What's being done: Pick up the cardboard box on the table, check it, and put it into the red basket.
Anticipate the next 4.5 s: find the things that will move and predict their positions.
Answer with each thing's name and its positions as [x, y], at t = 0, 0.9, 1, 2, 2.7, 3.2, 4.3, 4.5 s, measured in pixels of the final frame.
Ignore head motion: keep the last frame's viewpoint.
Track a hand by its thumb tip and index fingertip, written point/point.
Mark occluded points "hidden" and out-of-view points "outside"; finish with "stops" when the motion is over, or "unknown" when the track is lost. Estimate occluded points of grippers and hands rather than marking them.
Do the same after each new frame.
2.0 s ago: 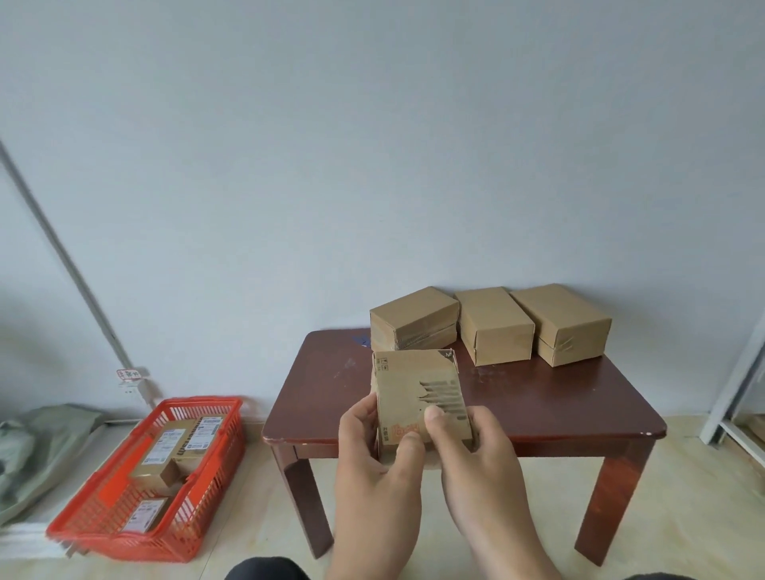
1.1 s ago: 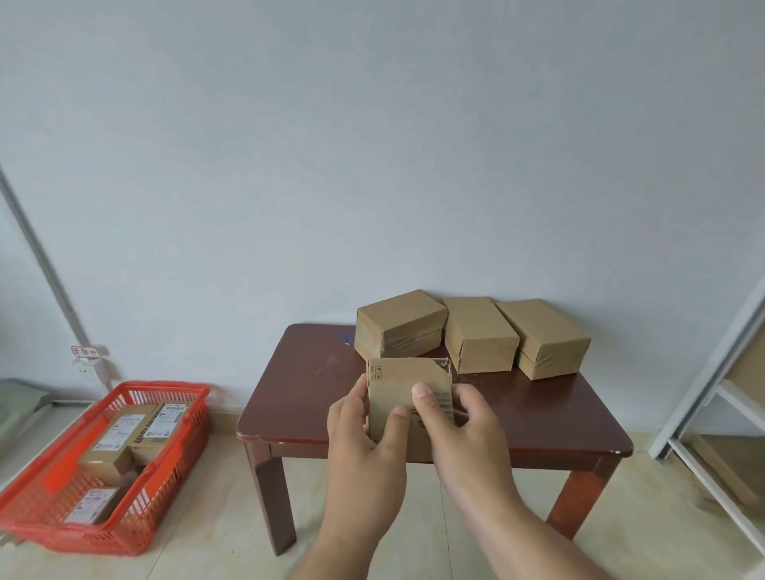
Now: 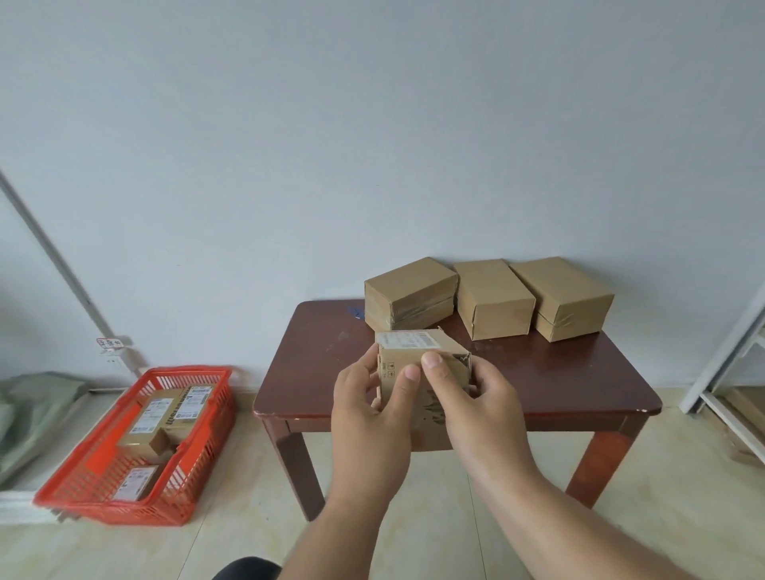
small printed cardboard box with shipping label: [422, 389] [407, 367] [406, 363] [408, 386] [406, 402] [408, 402] [408, 375] [411, 370]
left hand: [413, 362]/[395, 339] [391, 374]/[378, 343] [393, 373]/[377, 346] [398, 368]/[377, 351] [399, 364]/[382, 345] [390, 348]/[380, 351] [400, 365]/[384, 341] [401, 367]/[382, 354]
right hand: [429, 355]/[433, 356] [408, 380]/[429, 352] [405, 381]/[416, 341] [415, 371]/[421, 351] [417, 373]/[425, 374] [419, 358]/[436, 381] [421, 379]/[431, 375] [412, 369]/[432, 363]

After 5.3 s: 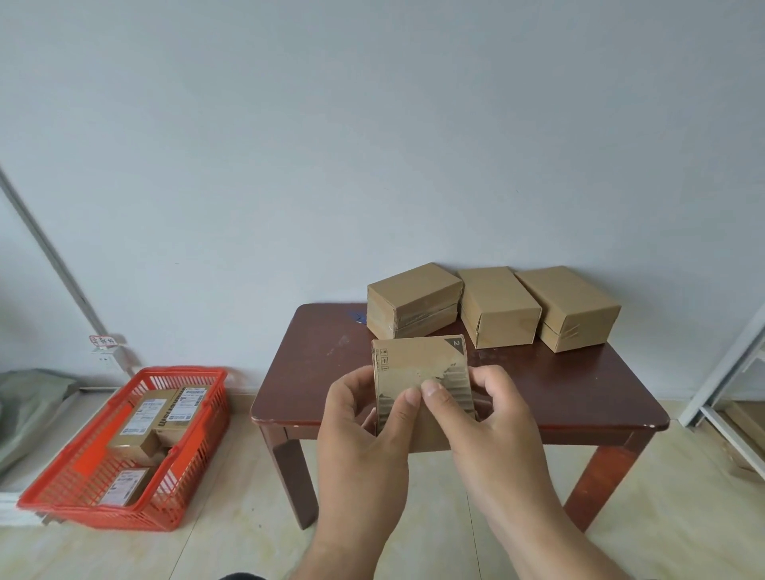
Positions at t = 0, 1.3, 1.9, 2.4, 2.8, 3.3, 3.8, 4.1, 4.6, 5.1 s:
small printed cardboard box with shipping label: [422, 392] [409, 409] [409, 390] [409, 396] [409, 405] [409, 415] [412, 422] [414, 429] [409, 417] [399, 403]
left hand: [417, 392]/[391, 369] [392, 379]/[382, 381] [406, 404]/[391, 367] [400, 392]/[380, 365] [402, 387]/[383, 360] [396, 387]/[382, 371] [404, 398]/[387, 379] [402, 392]/[374, 359] [391, 387]/[376, 369] [399, 393]/[365, 368]
right hand: [427, 385]/[442, 382] [419, 385]/[436, 375] [417, 400]/[432, 359] [414, 410]/[435, 391] [418, 403]/[424, 372] [412, 399]/[425, 385] [420, 386]/[429, 400] [427, 385]/[428, 400] [416, 397]/[423, 392] [412, 418]/[423, 411]

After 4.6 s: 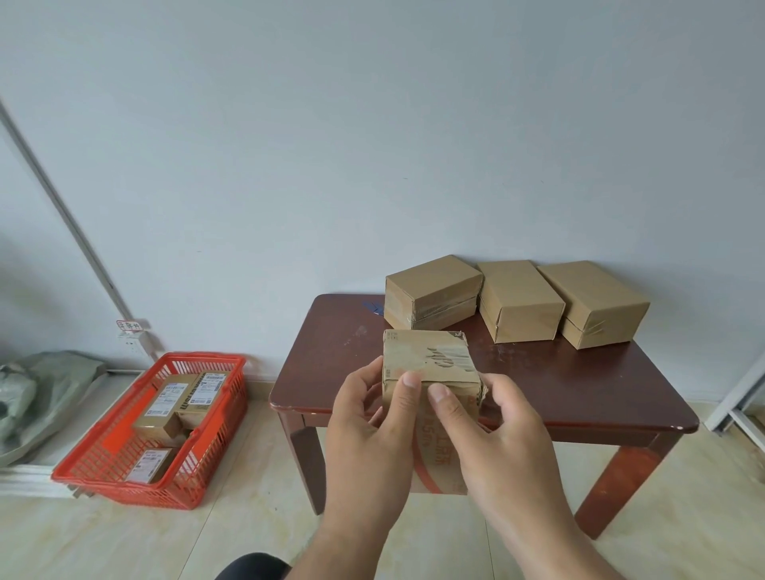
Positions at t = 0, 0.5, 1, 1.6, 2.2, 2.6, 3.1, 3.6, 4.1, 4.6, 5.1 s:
small printed cardboard box with shipping label: [432, 407] [420, 392] [429, 397] [428, 412] [427, 421] [418, 430] [424, 401] [430, 351] [437, 354] [437, 365] [436, 361]
left hand: [414, 375]/[398, 358] [421, 383]/[386, 357] [421, 384]/[394, 373] [423, 382]/[391, 357] [420, 385]/[398, 377] [446, 407]/[411, 387] [429, 407]/[401, 361] [437, 405]/[389, 335] [424, 391]/[398, 344] [427, 398]/[399, 362] [432, 381]/[400, 334]
right hand: [439, 387]/[446, 382] [433, 408]/[444, 402] [439, 399]/[453, 378] [437, 400]/[459, 405] [432, 406]/[459, 425] [447, 388]/[462, 416] [462, 391]/[446, 388] [472, 354]/[466, 327] [445, 401]/[459, 349] [443, 400]/[463, 369] [442, 387]/[465, 373]

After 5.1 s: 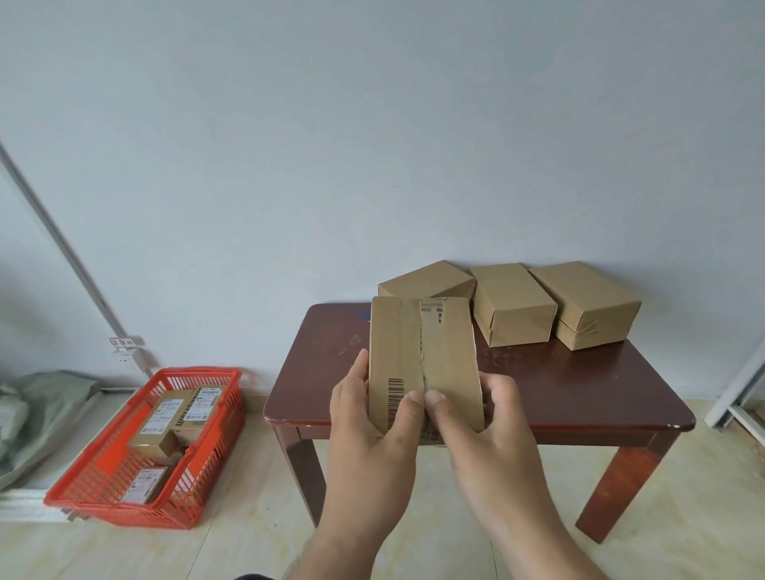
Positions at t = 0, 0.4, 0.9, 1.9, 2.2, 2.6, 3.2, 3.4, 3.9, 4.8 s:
small printed cardboard box with shipping label: [424, 370] [415, 367] [413, 382] [458, 437] [490, 456] [464, 448] [430, 437] [420, 440] [431, 428] [436, 405]
left hand: [420, 390]/[386, 343] [402, 379]/[376, 351] [402, 383]/[372, 352] [455, 415]/[409, 392] [468, 407]/[458, 395] [456, 406]/[422, 389] [416, 397]/[385, 363] [405, 382]/[380, 369] [418, 392]/[388, 358] [429, 417]/[401, 394]
right hand: [431, 395]/[454, 381] [416, 393]/[448, 377] [417, 392]/[447, 342] [469, 401]/[500, 397] [502, 432]/[528, 363] [470, 398]/[489, 388] [435, 380]/[454, 384] [428, 398]/[451, 393] [443, 386]/[461, 389] [436, 400]/[469, 380]

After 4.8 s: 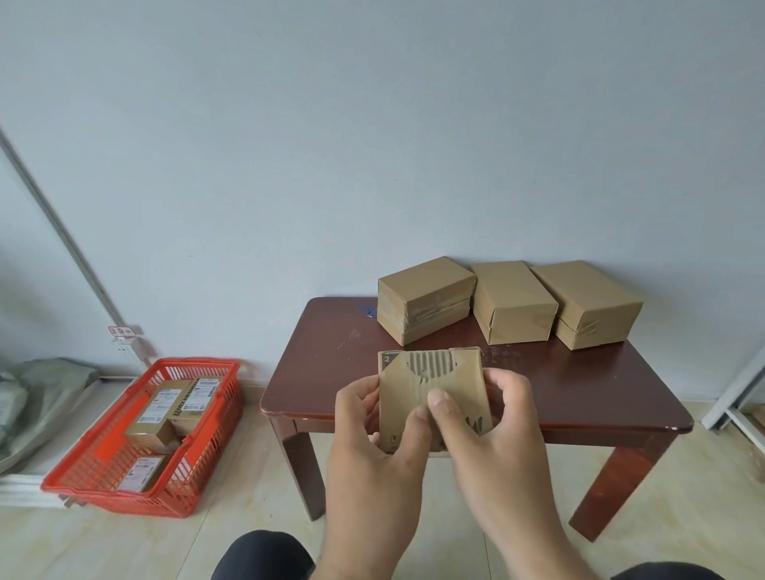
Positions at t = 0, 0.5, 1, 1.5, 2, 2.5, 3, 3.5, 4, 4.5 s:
small printed cardboard box with shipping label: [433, 402] [432, 413] [430, 420] [430, 412] [426, 387] [427, 388] [427, 393] [431, 412] [434, 426] [435, 433]
left hand: [425, 413]/[398, 390] [425, 401]/[397, 368] [423, 398]/[397, 395] [445, 411]/[387, 360] [418, 403]/[396, 352] [411, 411]/[405, 360] [413, 419]/[398, 366] [422, 410]/[393, 368] [430, 405]/[396, 362] [420, 395]/[400, 387]
right hand: [432, 397]/[467, 378] [436, 390]/[462, 364] [428, 400]/[460, 370] [450, 393]/[462, 370] [441, 422]/[452, 367] [435, 413]/[457, 371] [434, 413]/[454, 380] [436, 407]/[459, 390] [440, 388]/[463, 379] [445, 382]/[465, 395]

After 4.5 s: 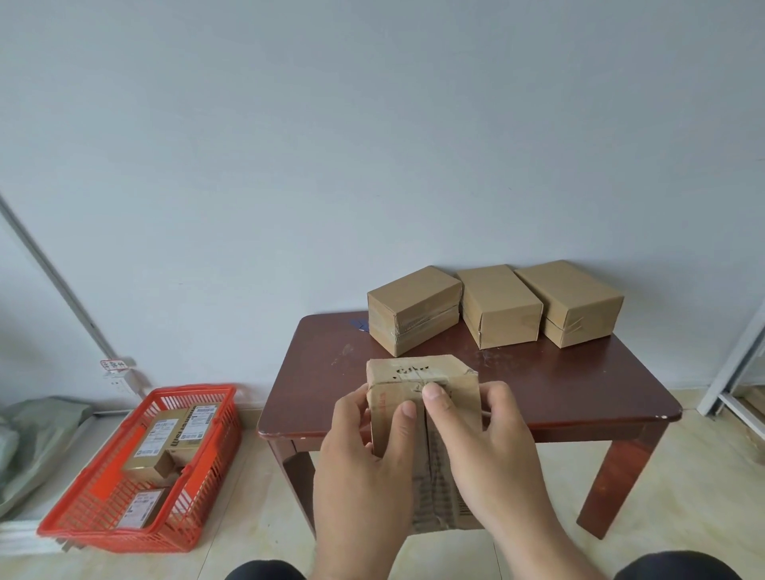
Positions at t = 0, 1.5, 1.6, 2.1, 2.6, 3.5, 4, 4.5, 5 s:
small printed cardboard box with shipping label: [424, 440] [421, 413] [426, 417] [431, 428] [427, 426] [413, 404] [419, 411] [417, 427] [423, 449]
left hand: [407, 403]/[389, 397] [413, 419]/[377, 385] [419, 428]/[380, 391] [423, 425]/[385, 387] [425, 417]/[392, 395] [399, 430]/[384, 383] [411, 433]/[383, 386] [411, 423]/[380, 377] [415, 418]/[382, 382]
right hand: [430, 389]/[452, 401] [424, 411]/[449, 384] [428, 404]/[455, 387] [432, 401]/[455, 373] [440, 393]/[459, 380] [422, 441]/[432, 376] [422, 424]/[440, 388] [421, 416]/[442, 393] [423, 405]/[447, 399]

